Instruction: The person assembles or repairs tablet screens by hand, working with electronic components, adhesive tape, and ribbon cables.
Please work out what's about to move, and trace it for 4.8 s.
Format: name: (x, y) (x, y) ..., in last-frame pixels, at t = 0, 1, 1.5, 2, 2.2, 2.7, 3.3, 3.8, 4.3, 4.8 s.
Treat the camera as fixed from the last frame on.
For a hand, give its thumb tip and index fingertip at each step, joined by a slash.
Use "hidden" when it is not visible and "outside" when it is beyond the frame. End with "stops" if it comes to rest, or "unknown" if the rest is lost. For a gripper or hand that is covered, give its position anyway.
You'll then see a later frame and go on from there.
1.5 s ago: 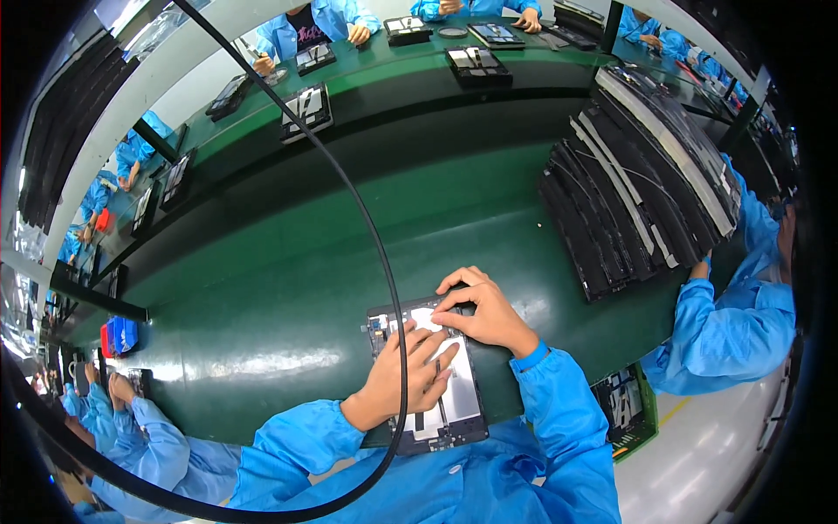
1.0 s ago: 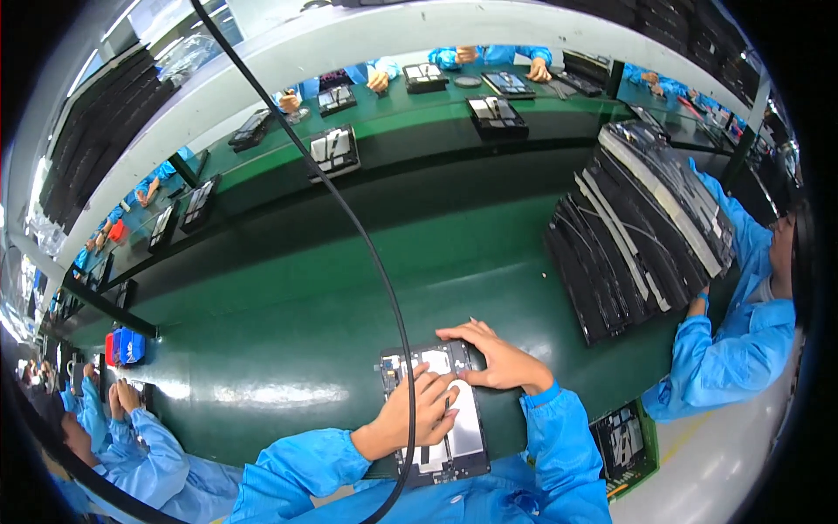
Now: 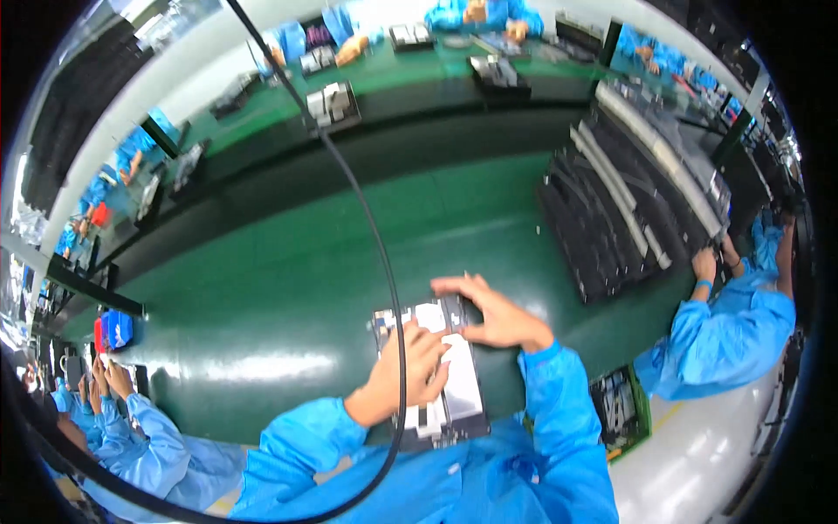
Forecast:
left hand: (443, 363)/(446, 349) (443, 363)/(452, 349) (441, 369)/(451, 354) (404, 367)/(408, 359) (376, 361)/(379, 359) (401, 372)/(408, 361) (444, 359)/(456, 335) (439, 352)/(449, 336) (361, 329)/(368, 328) (374, 344)/(375, 343)
right hand: (456, 335)/(435, 285) (462, 336)/(438, 284) (463, 335)/(436, 288) (469, 337)/(440, 296) (467, 333)/(444, 290) (460, 316)/(443, 277) (453, 320)/(439, 287) (448, 321)/(438, 288) (416, 370)/(402, 366) (415, 386)/(409, 382)

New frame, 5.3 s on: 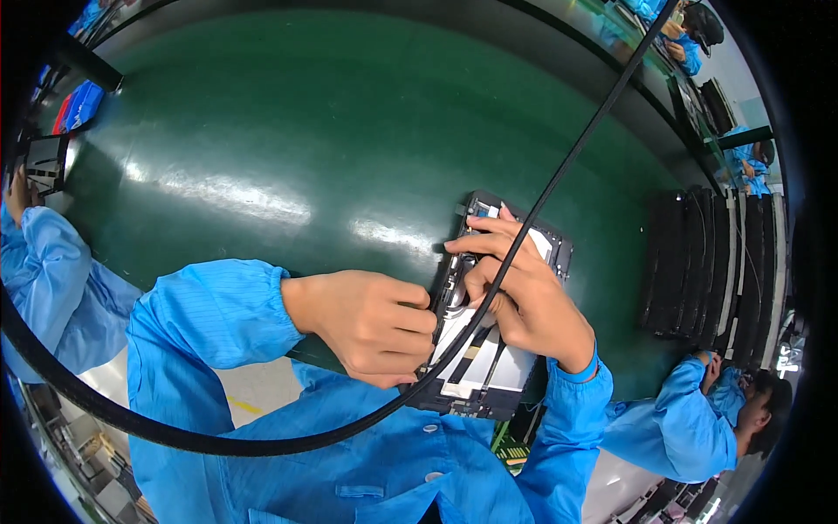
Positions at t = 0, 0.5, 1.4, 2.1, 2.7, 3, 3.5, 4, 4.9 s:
tablet screen assembly with black frame and silver back: (487, 310) (503, 307) (518, 310) (526, 304) (535, 301) (529, 298) (532, 302) (559, 344) (445, 10)
left hand: (412, 372)/(399, 348) (420, 357)/(408, 334) (420, 338)/(427, 316) (430, 321)/(437, 290) (432, 302)/(444, 265) (427, 292)/(447, 255) (429, 282)/(457, 253) (428, 281)/(456, 272) (398, 73)/(422, 64)
right hand: (492, 299)/(483, 302) (498, 269)/(489, 258) (498, 252)/(496, 238) (494, 245)/(496, 234) (489, 256)/(485, 239) (483, 253)/(483, 238) (485, 252)/(485, 234) (538, 221)/(540, 205) (755, 302)/(787, 289)

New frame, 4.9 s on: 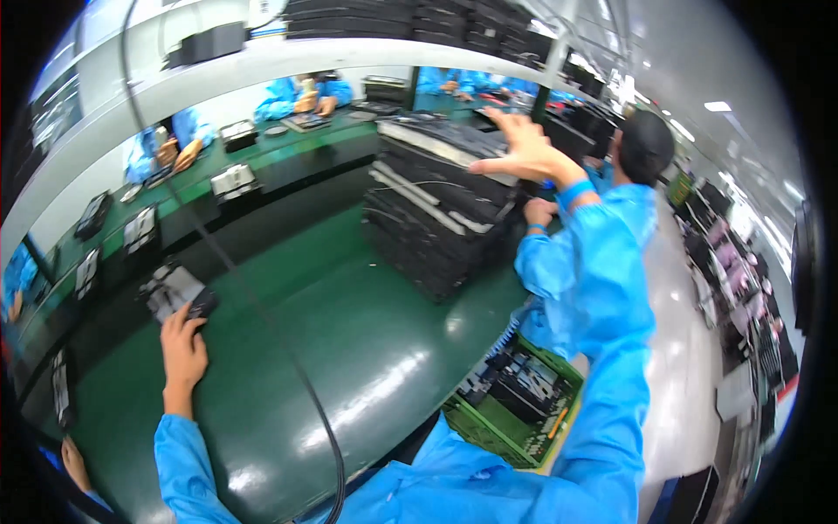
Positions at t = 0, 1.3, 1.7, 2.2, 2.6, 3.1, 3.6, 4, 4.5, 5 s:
tablet screen assembly with black frame and silver back: (175, 292) (87, 489) stops
tablet screen assembly with black frame and silver back: (445, 134) (328, 400) stops
left hand: (194, 340)/(199, 324) (273, 391)/(270, 364) (277, 389)/(269, 358) (286, 408)/(277, 363) (292, 408)/(280, 359) (291, 406)/(276, 357) (287, 409)/(273, 355) (290, 409)/(274, 353) (291, 406)/(281, 352) (288, 403)/(275, 348)
right hand: (475, 165)/(494, 110) (352, 436)/(363, 385) (301, 379)/(286, 365) (300, 376)/(299, 364) (299, 378)/(303, 368) (298, 373)/(298, 366) (300, 367)/(296, 360) (297, 370)/(293, 365) (306, 377)/(306, 371) (307, 377)/(306, 369)

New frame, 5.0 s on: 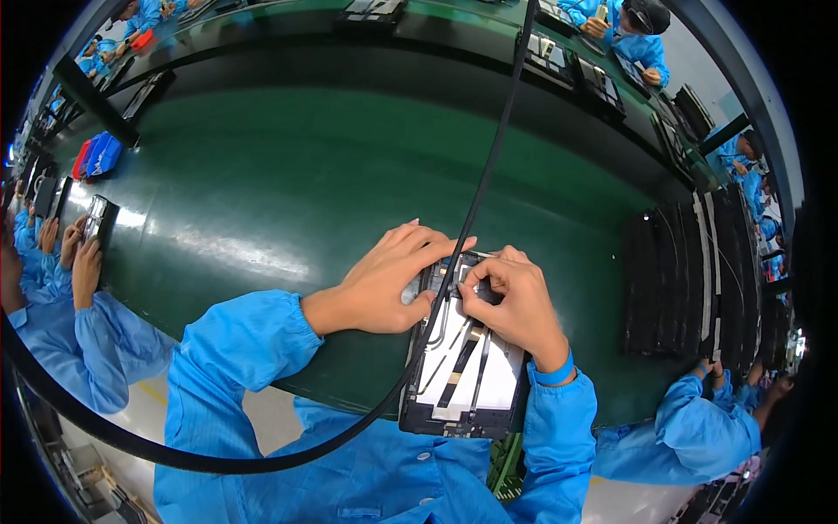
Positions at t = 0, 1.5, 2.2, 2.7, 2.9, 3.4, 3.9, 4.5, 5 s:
left hand: (423, 298)/(471, 240) (442, 327)/(460, 321) (463, 356)/(465, 345) (474, 366)/(467, 347) (478, 371)/(476, 349) (476, 358)/(480, 348) (475, 350)/(483, 342) (478, 357)/(485, 341) (476, 350)/(478, 346)
right hand: (467, 294)/(474, 287) (506, 310)/(514, 306) (513, 311)/(523, 313) (510, 316)/(521, 318) (511, 321)/(522, 321) (495, 294)/(501, 291) (498, 293)/(499, 285) (507, 288)/(507, 279) (520, 293)/(524, 287)

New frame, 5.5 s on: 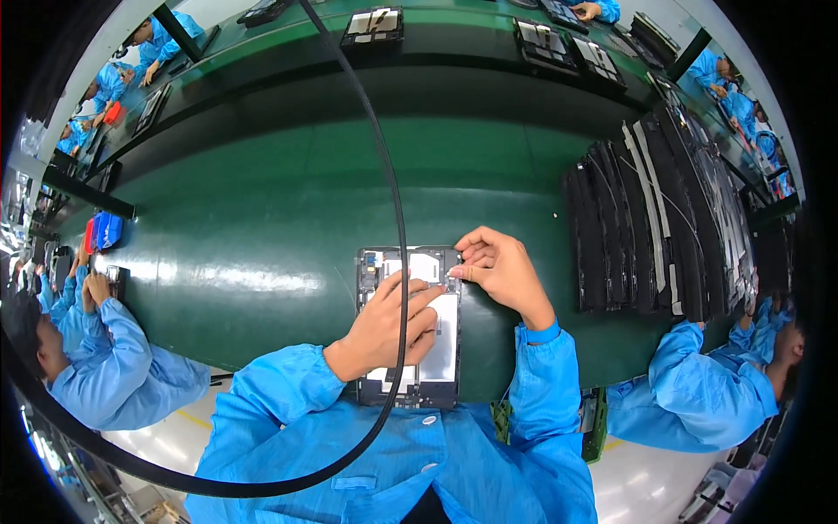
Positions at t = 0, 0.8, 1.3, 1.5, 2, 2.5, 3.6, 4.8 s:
left hand: (426, 324)/(423, 322) (427, 325)/(426, 321) (423, 319)/(421, 313) (424, 317)/(424, 310) (428, 319)/(428, 311) (430, 320)/(427, 313) (340, 348)/(344, 345) (364, 372)/(373, 355)
right hand: (452, 271)/(459, 251) (463, 268)/(463, 264) (447, 269)/(448, 263) (449, 267)/(444, 254) (453, 290)/(434, 244) (457, 296)/(434, 246) (392, 351)/(383, 343) (389, 335)/(390, 329)

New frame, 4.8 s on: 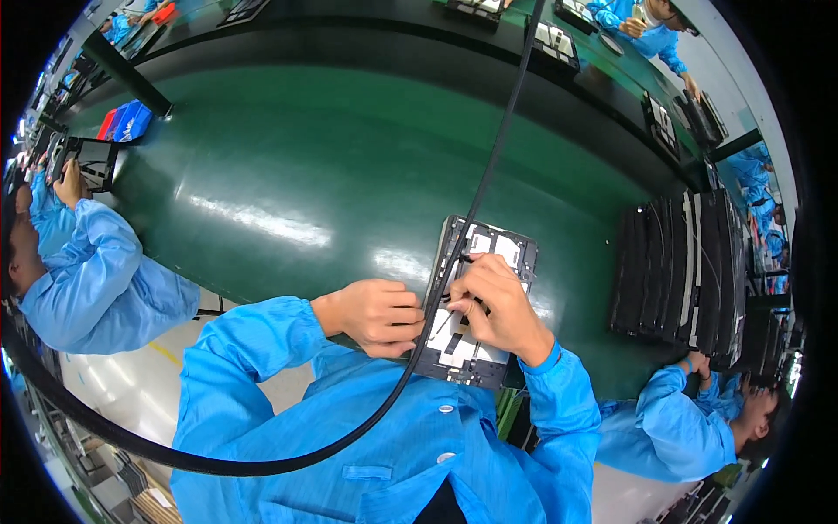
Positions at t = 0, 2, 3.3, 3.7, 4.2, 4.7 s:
left hand: (408, 339)/(425, 324) (416, 309)/(428, 298) (414, 297)/(428, 286) (420, 284)/(431, 273) (421, 273)/(438, 258) (432, 266)/(450, 257)
right hand: (454, 306)/(460, 301) (457, 278)/(465, 275) (451, 258)/(459, 251) (452, 257)/(459, 252) (457, 249)/(465, 242) (465, 244)/(468, 229)

